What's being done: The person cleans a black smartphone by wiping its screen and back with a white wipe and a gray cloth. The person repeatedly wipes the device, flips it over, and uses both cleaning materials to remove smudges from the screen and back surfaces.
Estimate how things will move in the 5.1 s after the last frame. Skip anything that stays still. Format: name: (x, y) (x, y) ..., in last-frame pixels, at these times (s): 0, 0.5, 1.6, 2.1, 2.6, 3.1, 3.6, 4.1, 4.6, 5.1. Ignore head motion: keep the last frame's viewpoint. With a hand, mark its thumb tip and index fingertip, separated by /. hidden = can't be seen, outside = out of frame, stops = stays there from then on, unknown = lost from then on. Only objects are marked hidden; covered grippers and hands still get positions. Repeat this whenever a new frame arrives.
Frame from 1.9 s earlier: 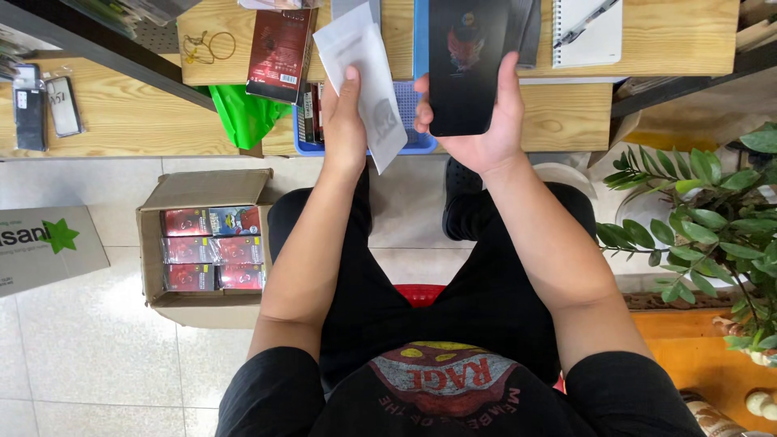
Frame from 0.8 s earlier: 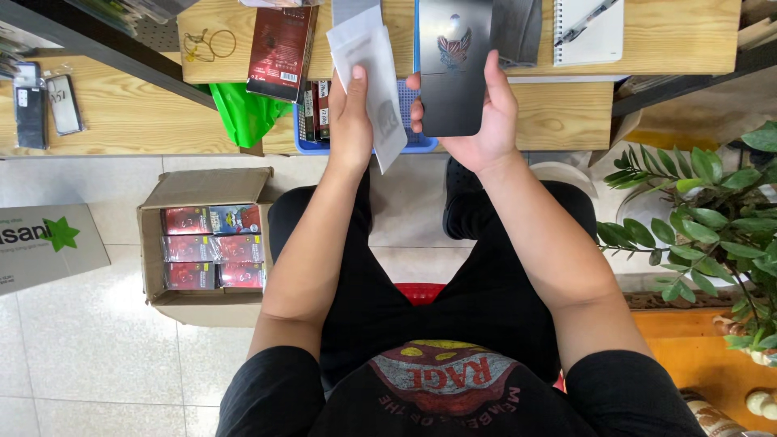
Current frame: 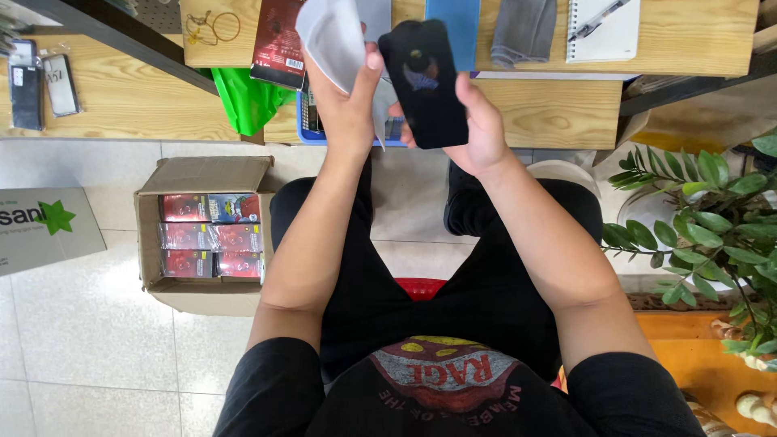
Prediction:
black phone-shaped screen protector: (424, 84) (411, 98) (444, 66) (435, 81) (425, 81) (396, 99) (385, 91) (385, 91) (388, 91) (401, 101)
white paper sleeve: (338, 51) (316, 54) (329, 48) (360, 76) (370, 83) (363, 62) (351, 76) (356, 83) (360, 90) (371, 97)
gray cloth: (523, 30) (523, 30) (523, 30) (523, 30) (523, 30) (523, 30) (518, 30) (522, 31) (443, 72) (477, 78)
left hand: (376, 54)/(340, 29) (366, 47)/(308, 25) (364, 56)/(328, 29) (337, 55)/(382, 34) (351, 65)/(400, 50) (362, 68)/(430, 45) (339, 49)/(401, 32) (345, 47)/(402, 33) (348, 54)/(420, 39) (362, 59)/(420, 44)
right hand: (462, 74)/(403, 80) (436, 88)/(392, 85) (486, 52)/(425, 50) (477, 74)/(407, 64) (451, 82)/(415, 62) (414, 123)/(433, 58) (505, 81)/(519, 22) (526, 56)/(525, 32) (434, 149)/(425, 117) (486, 63)/(488, 54)

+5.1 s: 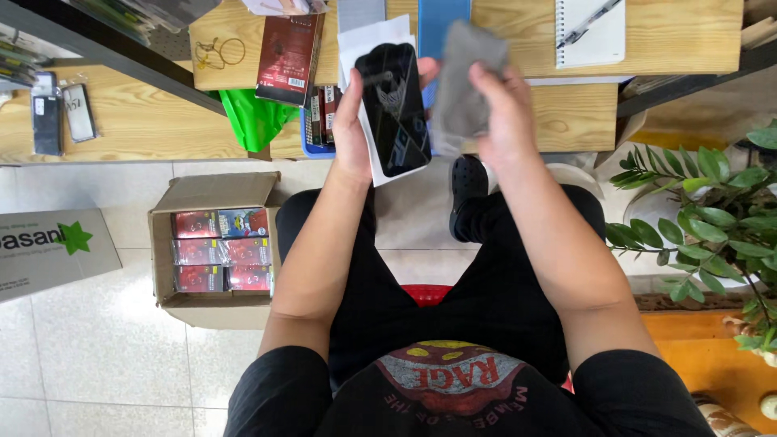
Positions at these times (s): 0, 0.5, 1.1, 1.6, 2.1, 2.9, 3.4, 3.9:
black phone-shaped screen protector: (393, 109) (421, 127) (370, 91) (383, 102) (431, 146) (421, 142) (417, 115) (415, 121)
white paper sleeve: (365, 107) (398, 112) (339, 81) (352, 89) (413, 121) (403, 90) (390, 85) (387, 92)
gray cloth: (466, 85) (436, 78) (377, 159) (451, 120) (442, 100) (434, 103) (465, 66) (475, 65)
left hand: (355, 72)/(409, 56) (402, 85)/(432, 77) (326, 65)/(396, 56) (345, 69)/(398, 51) (421, 99)/(439, 81) (406, 96)/(427, 86) (396, 85)/(430, 77) (394, 94)/(424, 79)
right hand: (473, 70)/(476, 61) (447, 86)/(450, 65) (380, 161)/(368, 163) (457, 110)/(459, 75) (435, 94)/(442, 76) (450, 105)/(442, 92) (483, 62)/(464, 41) (486, 62)/(474, 43)

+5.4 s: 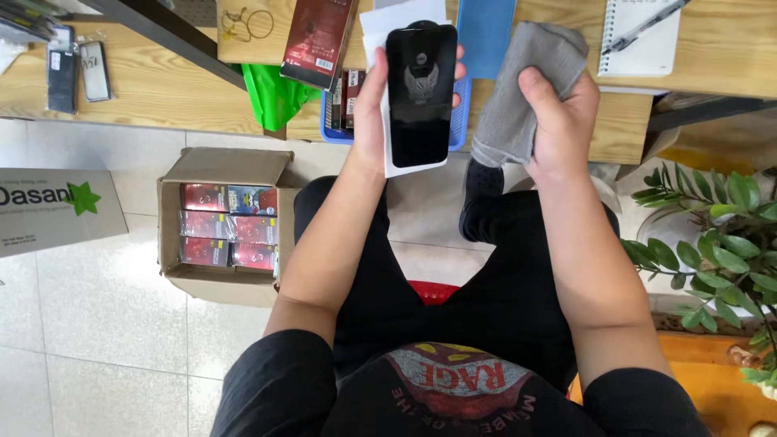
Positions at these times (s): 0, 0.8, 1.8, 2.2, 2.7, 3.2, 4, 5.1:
black phone-shaped screen protector: (420, 95) (414, 89) (443, 92) (410, 106) (434, 122) (423, 98) (438, 133) (402, 79)
white paper sleeve: (385, 97) (380, 96) (408, 130) (378, 119) (400, 132) (390, 114) (419, 108) (377, 104)
gray cloth: (524, 92) (402, 161) (435, 124) (401, 186) (485, 109) (408, 156) (449, 78) (422, 129)
left hand: (379, 50)/(448, 38) (374, 54)/(444, 51) (413, 68)/(471, 64) (367, 66)/(431, 66) (404, 76)/(452, 81) (384, 71)/(455, 85) (416, 83)/(453, 69) (362, 48)/(422, 32)
right hand: (527, 73)/(535, 49) (402, 145)/(396, 145) (431, 115)/(433, 96) (405, 170)/(396, 173) (495, 93)/(489, 81) (407, 147)/(397, 145) (445, 67)/(455, 49) (419, 125)/(417, 114)

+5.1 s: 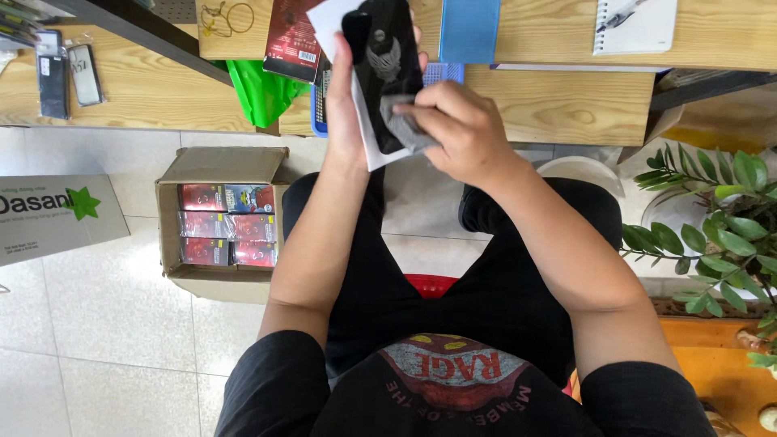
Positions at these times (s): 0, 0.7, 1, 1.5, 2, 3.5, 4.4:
black phone-shaped screen protector: (384, 70) (409, 83) (401, 56) (356, 70) (378, 85) (403, 116) (403, 107)
white paper sleeve: (359, 97) (379, 97) (369, 76) (331, 101) (343, 100) (364, 123) (364, 113)
gray cloth: (407, 121) (493, 63) (393, 123) (488, 118) (504, 64) (566, 20) (539, 16)
left hand: (339, 40)/(402, 20) (369, 48)/(431, 21) (358, 45)/(437, 33) (296, 37)/(372, 1) (320, 42)/(410, 22) (343, 78)/(436, 54) (352, 64)/(436, 45)
right hand: (404, 117)/(400, 106) (477, 56)/(484, 44) (375, 131)/(383, 107) (502, 88)/(502, 81) (532, 22)/(520, 19) (571, 21)/outside (546, 11)/outside

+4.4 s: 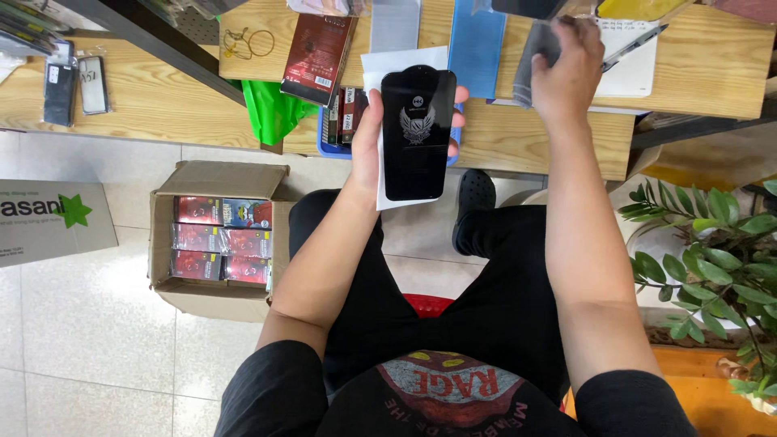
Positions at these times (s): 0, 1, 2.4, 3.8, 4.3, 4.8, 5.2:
black phone-shaped screen protector: (416, 132) (439, 123) (421, 100) (501, 84) (492, 102) (491, 106) (493, 111)
white paper sleeve: (380, 136) (415, 111) (392, 118) (426, 105) stops
gray cloth: (534, 61) (570, 52) stops
left hand: (373, 92)/(448, 80) (427, 96)/(458, 73) (384, 76)/(373, 19) (419, 85)/(425, 80) (419, 92)/(421, 91) stops
right hand: (541, 56)/(555, 21) (494, 74)/(499, 52) (494, 78)/(443, 86) (546, 83)/(466, 60) (543, 97)/(464, 82) (542, 104)/(468, 92) (542, 108)/(466, 102)

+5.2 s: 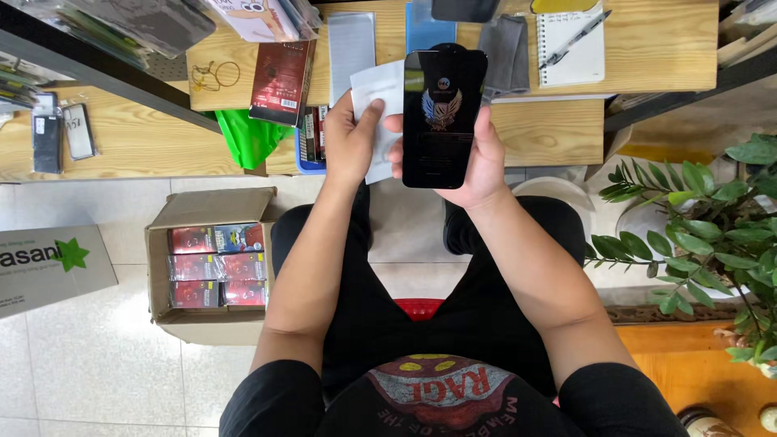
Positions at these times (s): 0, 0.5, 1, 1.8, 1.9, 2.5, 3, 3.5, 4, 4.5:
black phone-shaped screen protector: (442, 117) (441, 124) (496, 80) (464, 81) (460, 78) (458, 100) hidden hidden hidden hidden
white paper sleeve: (385, 118) (385, 135) (408, 157) (434, 178) (436, 176) (429, 171) (414, 162) (411, 149) (406, 143) (407, 98)
left hand: (376, 102)/(380, 110) (375, 98)/(380, 101) (414, 128)/(408, 139) (438, 147)/(436, 154) (437, 144)/(436, 153) (436, 140)/(432, 149) (412, 121)/(412, 130) (420, 133)/(410, 107) (412, 125)/(404, 115) (380, 105)/(349, 100)
right hand: (487, 108)/(416, 111) (493, 113)/(409, 119) (541, 65)/(484, 43) (502, 66)/(433, 61) (496, 68)/(427, 64) (511, 61)/(463, 52) (452, 90)/(417, 105) (422, 112)/(419, 97) (420, 112)/(418, 105) (428, 97)/(448, 92)

